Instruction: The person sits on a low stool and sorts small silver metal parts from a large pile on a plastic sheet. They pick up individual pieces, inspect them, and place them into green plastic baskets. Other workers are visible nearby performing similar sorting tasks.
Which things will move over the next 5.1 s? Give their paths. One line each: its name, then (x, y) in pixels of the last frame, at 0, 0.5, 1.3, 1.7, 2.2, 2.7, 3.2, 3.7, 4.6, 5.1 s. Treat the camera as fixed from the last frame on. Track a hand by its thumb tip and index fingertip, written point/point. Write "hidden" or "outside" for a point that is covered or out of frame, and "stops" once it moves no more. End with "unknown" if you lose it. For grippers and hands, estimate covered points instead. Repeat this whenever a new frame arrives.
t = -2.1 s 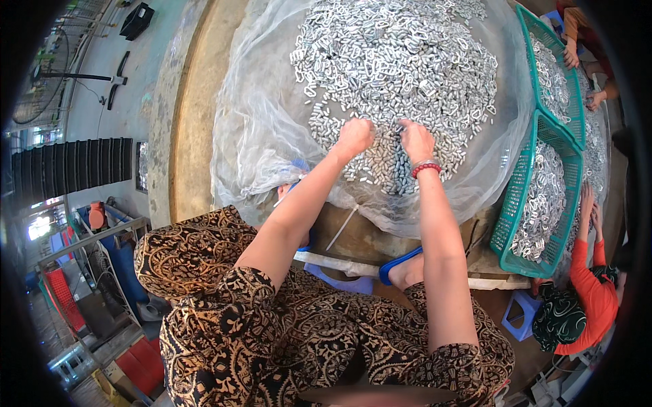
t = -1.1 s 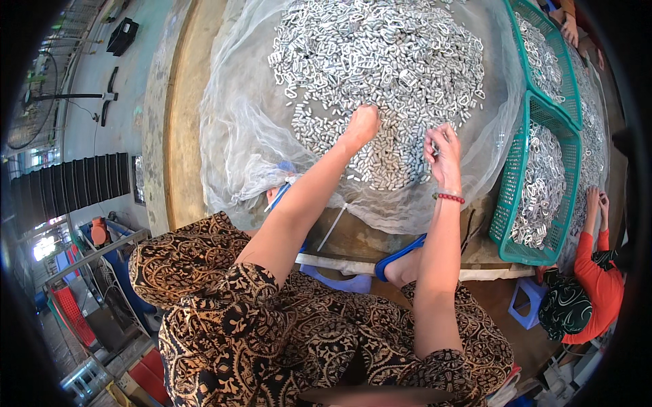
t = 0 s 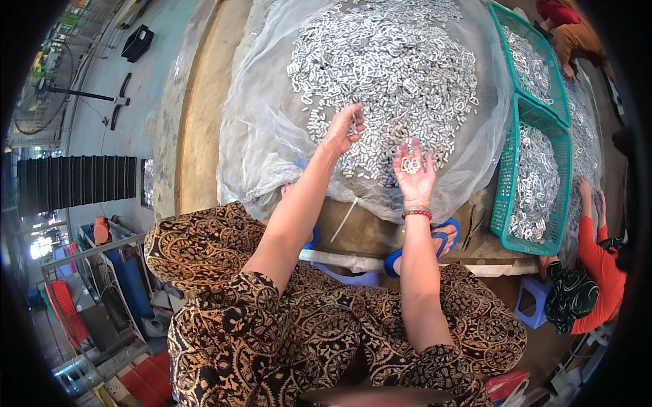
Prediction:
handful of silver metal buckles: hidden hidden hidden hidden hidden hidden (394, 132) (407, 139) (392, 150) (394, 153)
left hand: (361, 109)/(362, 115) (364, 123)/(361, 118) (370, 117)/(377, 105) (343, 124)/(331, 98) (316, 104)/(301, 90) (360, 132)/(353, 113) (383, 146)/(383, 129) (374, 133)/(372, 129) (380, 145)/(386, 143) (383, 139)/(389, 139)
right hand: (428, 153)/(415, 142) (440, 158)/(418, 139) (548, 188)/(535, 163) (473, 137)/(468, 126) (380, 141)/(398, 111) (384, 138)/(405, 109) (388, 145)/(389, 128) (406, 142)/(402, 132) (390, 154)/(399, 146) (405, 143)/(391, 134)

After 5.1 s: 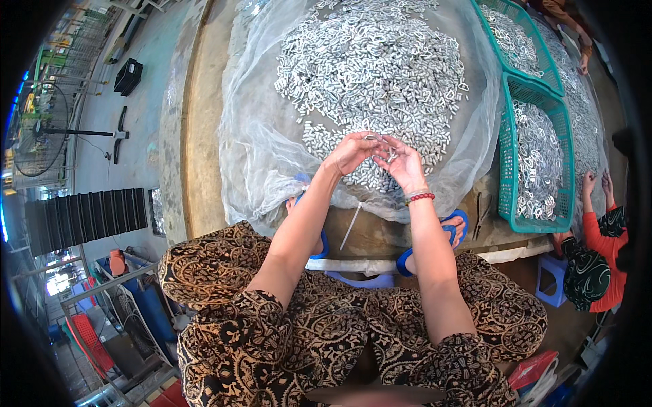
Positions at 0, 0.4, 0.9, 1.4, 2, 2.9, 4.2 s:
handful of silver metal buckles: (390, 154) (405, 149) (408, 160) (382, 180) (428, 164) (417, 156) hidden
left hand: (377, 141)/(382, 140) (351, 134)/(350, 136) (348, 147)/(339, 145) (343, 120)/(348, 126) (362, 116)/(363, 122) (389, 148)/(382, 144) (408, 129)/(405, 110)
right hand: (399, 142)/(385, 135) (405, 139)/(400, 132) (410, 149)/(404, 137) (380, 186)/(385, 176) (418, 148)/(422, 150) (409, 151)/(415, 147) (551, 162)/(534, 126)

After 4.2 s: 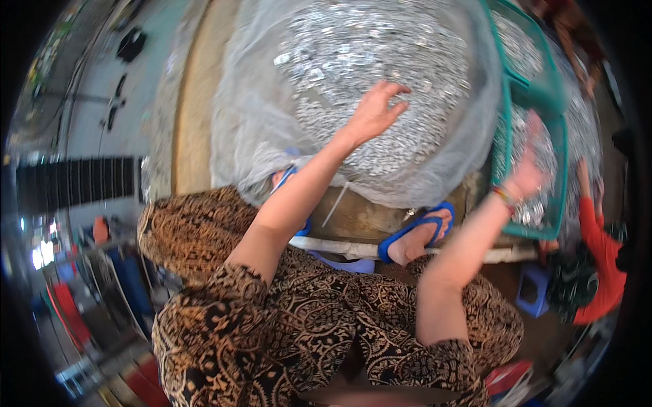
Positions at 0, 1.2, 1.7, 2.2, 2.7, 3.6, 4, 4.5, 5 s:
left hand: (405, 112)/(403, 94) (322, 89)/(320, 89) (367, 117)/(369, 113) (359, 112)/(367, 107) (372, 131)/(366, 127) (375, 113)/(383, 107) (379, 123)/(375, 114) (372, 114)/(371, 115) (376, 144)/(371, 137)
right hand: (545, 167)/(532, 129) (386, 106)/(409, 92) (384, 145)/(389, 124) (413, 134)/(417, 136) (397, 164)/(403, 161) (407, 147)/(412, 139) (405, 144)/(408, 141) (416, 129)/(414, 119) (408, 134)/(403, 135)

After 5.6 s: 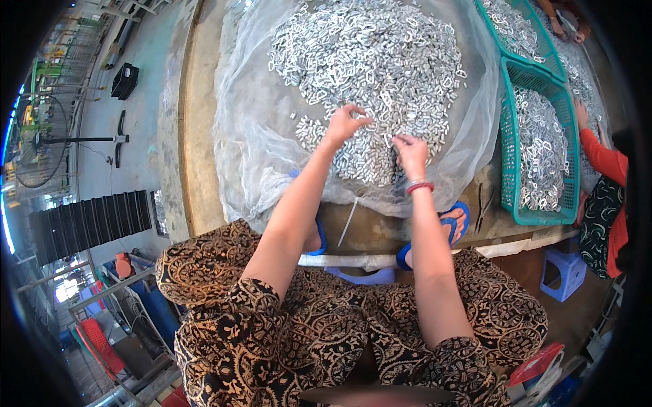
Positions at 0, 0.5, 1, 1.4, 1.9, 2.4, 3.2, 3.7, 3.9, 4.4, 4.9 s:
handful of silver metal buckles: (411, 149) (409, 146) (413, 148) (423, 133) hidden hidden hidden hidden hidden hidden hidden
handful of silver metal buckles: hidden hidden hidden hidden hidden hidden hidden hidden (379, 127) (398, 127) (379, 113)
left hand: (368, 122)/(359, 113) (357, 130)/(351, 122) (377, 124)/(370, 116) (415, 135)/(419, 115) (348, 126)/(348, 108) (358, 137)/(344, 111) (354, 121)/(352, 115) (361, 129)/(351, 123) (365, 132)/(357, 128) (348, 113)/(345, 115) (342, 111)/(340, 116)
right hand: (393, 140)/(396, 139) (408, 134)/(406, 136) (418, 139)/(412, 124) (444, 124)/(431, 114) (468, 116)/(464, 108) (386, 139)/(389, 104) (405, 130)/(399, 114) (385, 124)/(395, 115) (376, 133)/(384, 119) (404, 119)/(396, 116) (371, 111)/(372, 106)

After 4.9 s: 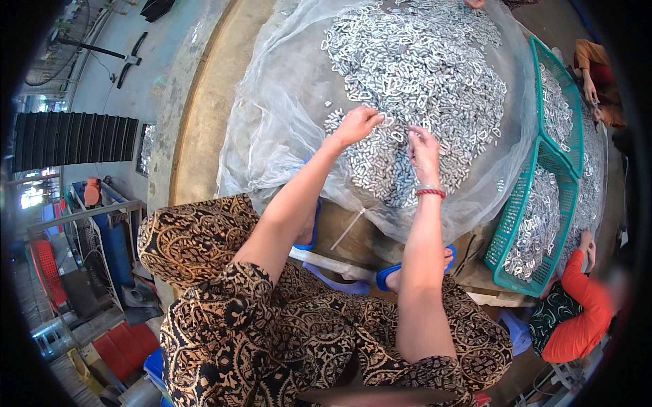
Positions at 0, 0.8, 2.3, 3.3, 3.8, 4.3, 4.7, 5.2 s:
handful of silver metal buckles: (415, 137) (419, 144) (430, 156) (444, 186) (414, 177) hidden hidden hidden
left hand: (382, 121)/(376, 123) (371, 128)/(364, 121) (372, 139)/(372, 130) (379, 123)/(366, 114) (428, 178)/(435, 166) (417, 153)/(426, 139) (427, 168)/(435, 156) (406, 179)/(412, 155)
right hand: (408, 132)/(410, 127) (409, 145)/(415, 137) (424, 153)/(425, 150) (464, 183)/(454, 168) (444, 175)/(426, 156) (518, 217)/(512, 197) (431, 171)/(428, 162) (531, 183)/(519, 163)

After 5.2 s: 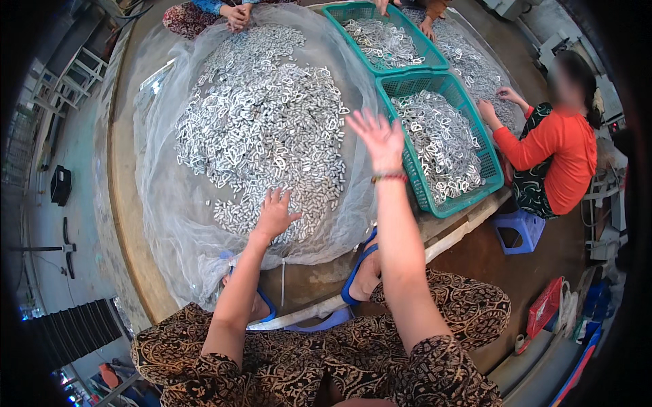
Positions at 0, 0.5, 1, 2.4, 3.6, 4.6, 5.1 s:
silver metal buckle: hidden hidden (351, 117) (291, 188) (340, 197) (303, 195) (278, 212)
left hand: (296, 212)/(287, 191) (286, 204)/(285, 195) (281, 201)/(283, 198) (284, 191)/(294, 188) (338, 209)/(333, 200) (291, 191)/(298, 199) (261, 211)/(272, 223)
right hand: (393, 120)/(374, 116) (363, 143)/(361, 141) (349, 122)/(354, 111) (295, 194)/(289, 185) (352, 177)/(330, 194) (293, 214)/(293, 185) (269, 230)/(267, 204)

